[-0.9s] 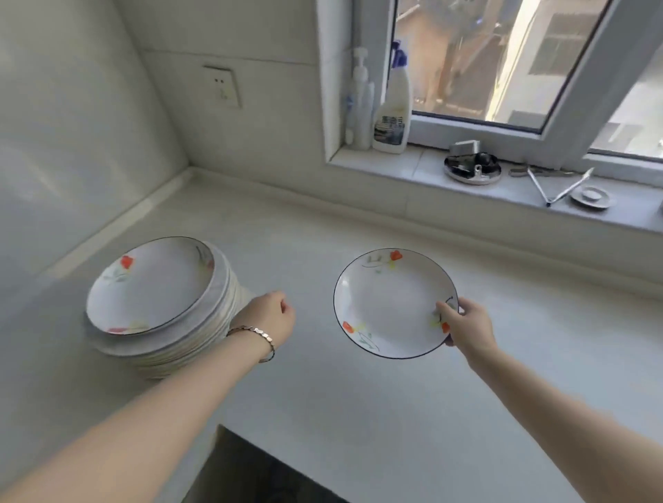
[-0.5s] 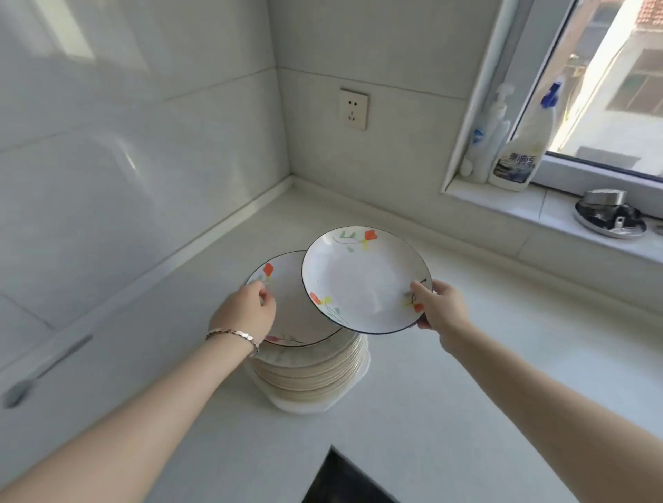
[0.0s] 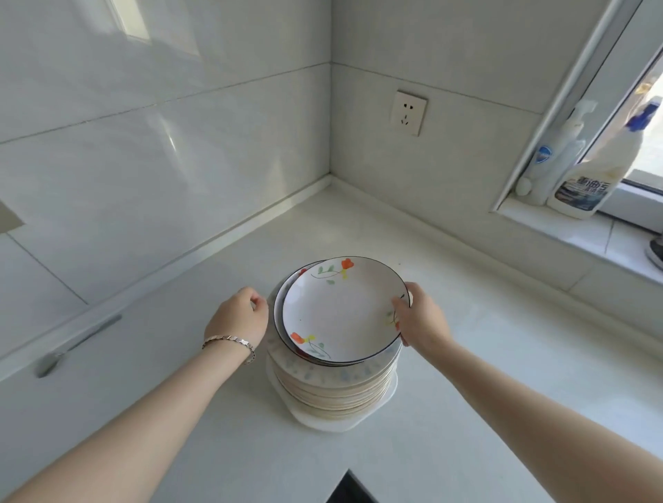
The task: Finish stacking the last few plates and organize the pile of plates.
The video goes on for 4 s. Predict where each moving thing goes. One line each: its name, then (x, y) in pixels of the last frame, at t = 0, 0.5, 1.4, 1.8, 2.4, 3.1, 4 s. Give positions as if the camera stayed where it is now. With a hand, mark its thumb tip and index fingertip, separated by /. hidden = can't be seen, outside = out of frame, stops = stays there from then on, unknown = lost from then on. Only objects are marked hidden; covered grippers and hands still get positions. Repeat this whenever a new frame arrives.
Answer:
white plate with orange flowers: (345, 309) (335, 310) (327, 317) (337, 279) (345, 199) (333, 168) (333, 168)
tall stack of plates: (334, 361) (334, 361) (335, 356) (339, 310) (342, 227) (332, 202) (332, 202)
left hand: (255, 297)/(258, 308) (257, 300)/(262, 307) (286, 394)/(289, 382) (300, 346)/(300, 334) (311, 254)/(308, 250) (308, 235)/(309, 229) (294, 227)/(291, 227)
right hand: (399, 299)/(393, 291) (405, 294)/(397, 299) (388, 387)/(383, 387) (389, 341)/(381, 335) (378, 254)/(374, 249) (372, 227)/(371, 224) (364, 232)/(369, 229)

